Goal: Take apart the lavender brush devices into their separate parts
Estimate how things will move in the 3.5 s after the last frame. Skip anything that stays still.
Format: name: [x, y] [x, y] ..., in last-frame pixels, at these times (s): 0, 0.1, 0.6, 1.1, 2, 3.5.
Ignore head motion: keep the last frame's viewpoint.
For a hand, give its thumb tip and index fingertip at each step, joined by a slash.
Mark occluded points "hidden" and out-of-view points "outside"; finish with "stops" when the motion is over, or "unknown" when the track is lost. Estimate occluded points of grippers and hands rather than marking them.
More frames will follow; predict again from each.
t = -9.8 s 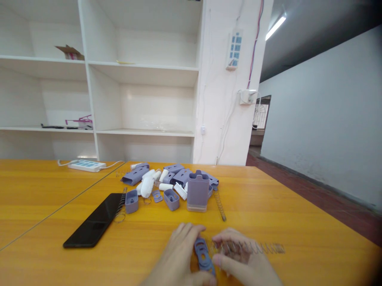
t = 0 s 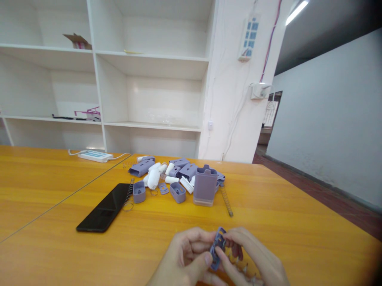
flat lavender slotted plate: [217, 249] [217, 249] [219, 251] [215, 245] [214, 244] [209, 253]
long metal coil spring: [241, 270] [241, 270] [240, 275] [236, 267] [238, 267] [208, 225]
left hand: [214, 257]/[220, 244] [214, 256]/[220, 245] [214, 256]/[221, 241] [213, 251]/[216, 235] [213, 250]/[218, 232] [205, 239]/[201, 230]
right hand: [225, 249]/[224, 241] [224, 251]/[223, 242] [226, 251]/[223, 246] [222, 253]/[217, 239] [221, 259]/[215, 237] [217, 264]/[214, 241]

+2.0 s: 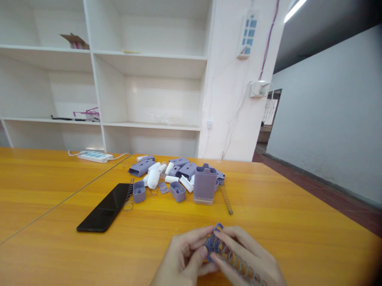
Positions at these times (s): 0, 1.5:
flat lavender slotted plate: [214, 241] [208, 251]
long metal coil spring: [238, 264] [207, 223]
left hand: [212, 247]/[217, 230] [205, 237]/[200, 228]

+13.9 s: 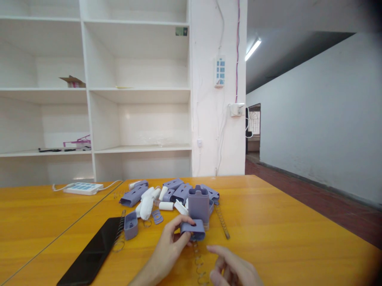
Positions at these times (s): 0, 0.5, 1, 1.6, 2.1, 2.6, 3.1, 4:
flat lavender slotted plate: hidden hidden [180, 226] [203, 181] [202, 187] [201, 190] hidden hidden
long metal coil spring: [199, 263] [194, 259] [181, 203] [198, 165] [200, 172] [198, 174] hidden hidden
lavender end cap with hole: [193, 230] [190, 225] [180, 177] [192, 147] [198, 154] [196, 158] [200, 177] [200, 183]
left hand: [194, 230]/[195, 226] [186, 220]/[187, 212] [179, 178]/[179, 171] [192, 149]/[187, 144] [199, 155]/[195, 148] [198, 159]/[194, 153] [203, 181]/[199, 169] [201, 187]/[198, 175]

